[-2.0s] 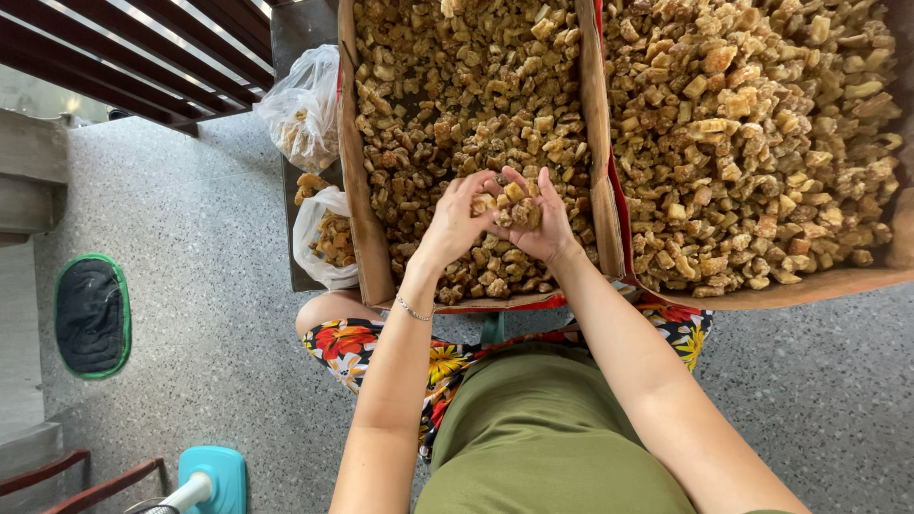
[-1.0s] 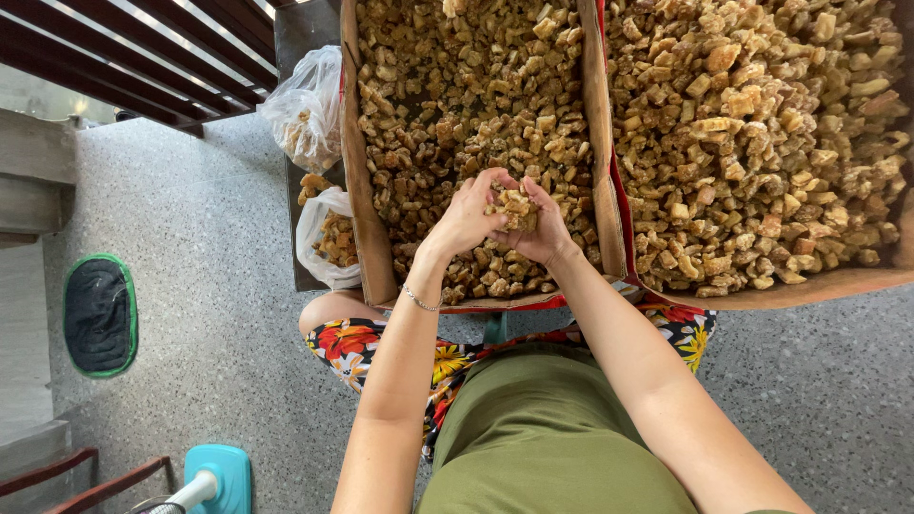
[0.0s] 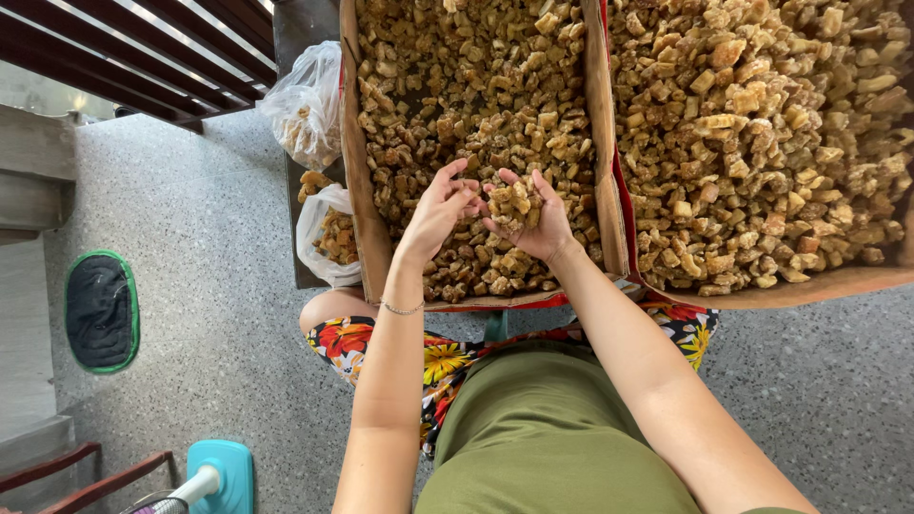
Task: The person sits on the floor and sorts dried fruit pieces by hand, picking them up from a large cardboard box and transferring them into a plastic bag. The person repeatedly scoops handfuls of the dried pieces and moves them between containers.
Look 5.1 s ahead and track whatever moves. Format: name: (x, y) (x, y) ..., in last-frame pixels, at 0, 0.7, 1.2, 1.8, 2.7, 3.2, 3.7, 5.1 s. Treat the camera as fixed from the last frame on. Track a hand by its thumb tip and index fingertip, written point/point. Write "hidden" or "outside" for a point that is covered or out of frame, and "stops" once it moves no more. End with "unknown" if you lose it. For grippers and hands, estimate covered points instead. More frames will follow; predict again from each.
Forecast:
handful of dried fruit pieces: (514, 206) (517, 207) (671, 125) hidden hidden hidden hidden hidden
left hand: (466, 187)/(464, 162) (482, 194)/(481, 178) (451, 228)/(442, 209) (485, 215)/(485, 198) (316, 232)/(302, 226) (452, 162)/(452, 151) (458, 189)/(454, 174) (428, 182)/(379, 155)
right hand: (539, 171)/(501, 171) (542, 175)/(507, 174) (711, 91)/(675, 95) (610, 130)/(617, 110) (509, 206)/(511, 186) (507, 208)/(511, 188) stops

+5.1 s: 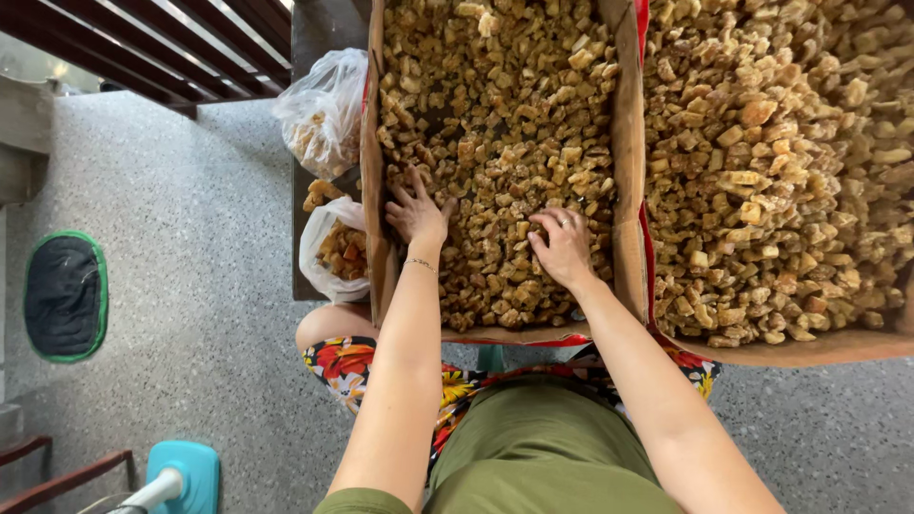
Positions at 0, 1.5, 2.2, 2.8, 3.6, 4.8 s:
left hand: (453, 199)/(407, 166) (525, 216)/(537, 194) (521, 191)/(531, 174) (503, 204)/(504, 189) (504, 242)/(514, 222) (461, 239)/(464, 219)
right hand: (530, 236)/(534, 220) (568, 200)/(538, 199) (572, 201)/(527, 201) (604, 190)/(561, 187) (587, 197)/(550, 196) (565, 204)/(540, 201)

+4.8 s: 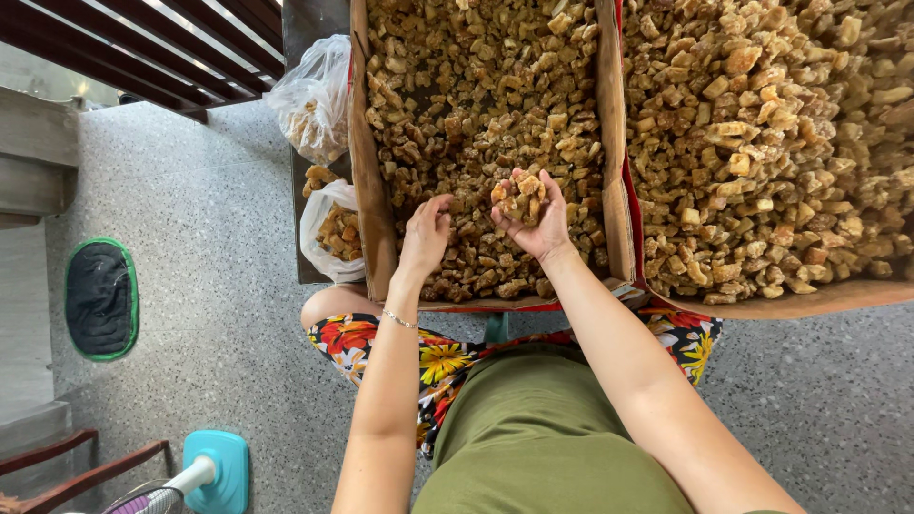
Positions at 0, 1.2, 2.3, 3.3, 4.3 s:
handful of dried fruit pieces: (521, 197) (724, 102) hidden hidden hidden
left hand: (446, 215)/(447, 195) (439, 263)/(417, 204) (435, 275)/(416, 267) (457, 193)/(461, 179) (492, 192)/(496, 185)
right hand: (544, 171)/(519, 170) (699, 119)/(731, 83) (571, 279)/(589, 271) (542, 173)/(539, 168) (511, 200)/(500, 186)

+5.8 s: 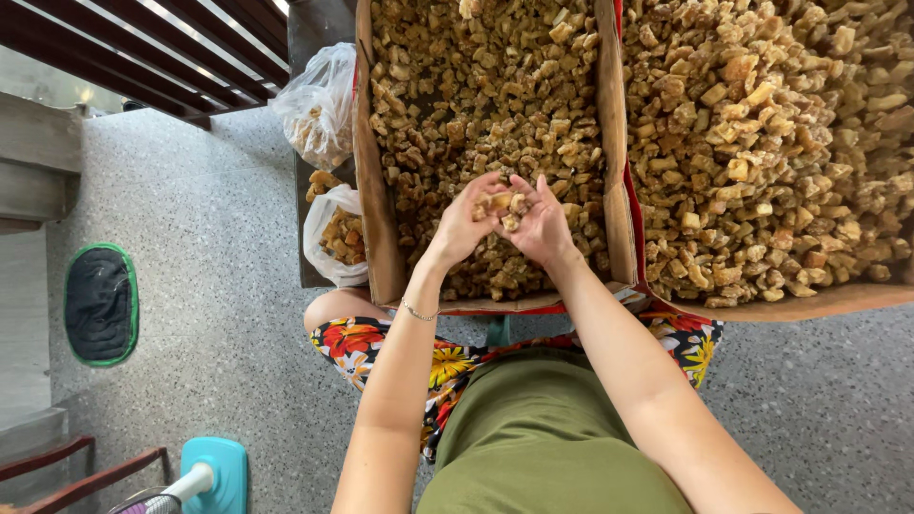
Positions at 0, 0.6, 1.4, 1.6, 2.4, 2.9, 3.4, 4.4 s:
handful of dried fruit pieces: (504, 208) (521, 208) (531, 203) (528, 204) (527, 207) (540, 201) (539, 200) (526, 201)
left hand: (492, 224)/(497, 178) (507, 203)/(500, 145) (462, 223)/(461, 191) (461, 234)/(467, 190) (494, 206)/(519, 178) (465, 201)/(478, 171) (472, 212)/(471, 194) (450, 222)/(451, 200)
right hand: (544, 175)/(513, 178) (542, 184)/(505, 180) (561, 170)/(528, 179) (555, 172)/(524, 175) (549, 170)/(512, 174) (566, 169)/(536, 170) (566, 170)/(534, 166) (552, 171)/(523, 167)

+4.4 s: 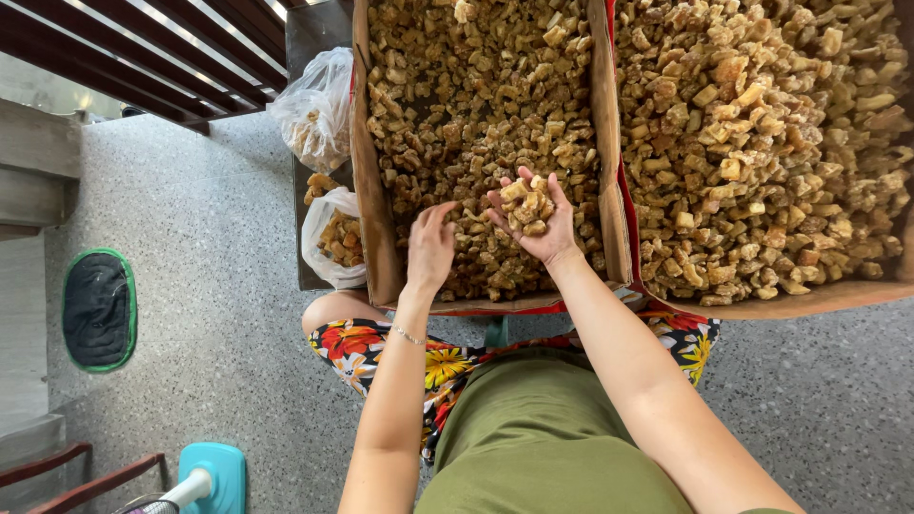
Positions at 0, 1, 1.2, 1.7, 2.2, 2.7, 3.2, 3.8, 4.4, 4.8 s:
handful of dried fruit pieces: hidden hidden hidden (498, 204) (501, 209) (500, 204) (518, 205) (541, 210) (555, 202) (557, 202)
left hand: (451, 224)/(452, 202) (442, 232)/(410, 210) (455, 243)/(437, 221) (497, 219)/(493, 209) (488, 199)/(499, 217) (489, 206)/(490, 225) (499, 208)/(506, 220) (480, 190)/(481, 177) (505, 224)/(502, 191) (488, 211)/(492, 189)
right hand: (553, 174)/(523, 170) (688, 82)/(662, 91) (558, 158)/(548, 166) (516, 191)/(494, 197) (513, 197)/(498, 199) (505, 200)/(493, 194) (522, 188)/(515, 181) (570, 173)/(532, 171) (595, 163)/(549, 147) (582, 167)/(555, 163)

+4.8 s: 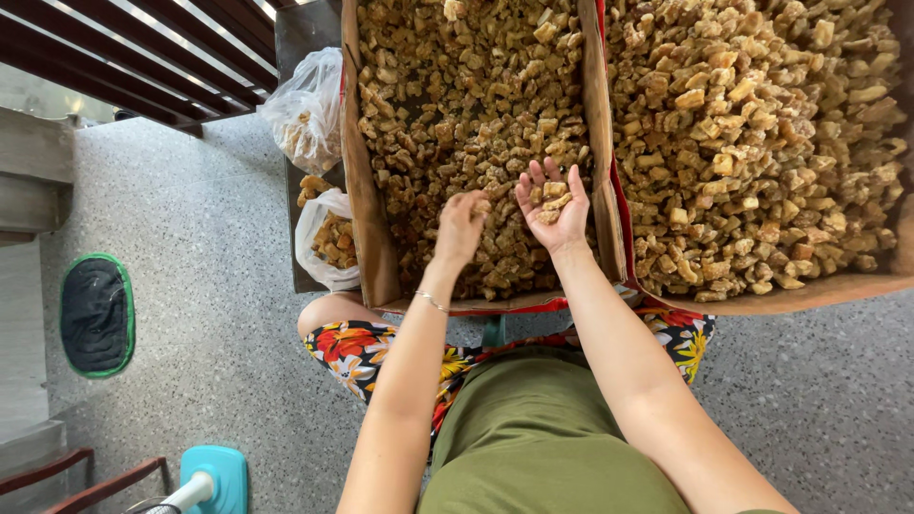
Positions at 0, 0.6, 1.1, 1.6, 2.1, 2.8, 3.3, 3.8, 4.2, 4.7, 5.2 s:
handful of dried fruit pieces: (551, 200) (517, 211) (514, 217) (518, 210) (505, 219) (512, 212) (536, 203) (516, 204) (511, 214) (519, 206) (533, 199)
left hand: (483, 210)/(486, 188) (492, 221)/(503, 165) (487, 199)/(502, 157) (505, 227)/(499, 210) (473, 213)/(473, 184) (488, 205)/(489, 183) (455, 238)/(454, 220) (461, 214)/(465, 203) (492, 200)/(495, 181) (466, 203)/(471, 185) (480, 213)/(473, 180)
right hand: (576, 164)/(549, 161) (533, 174)/(502, 177) (524, 176)/(494, 180) (533, 175)/(511, 172) (505, 191)/(486, 196) (533, 173)/(495, 179) (543, 181)/(535, 170) (533, 179)/(510, 167) (526, 177)/(497, 177) (532, 179)/(516, 171) (550, 176)/(538, 167)

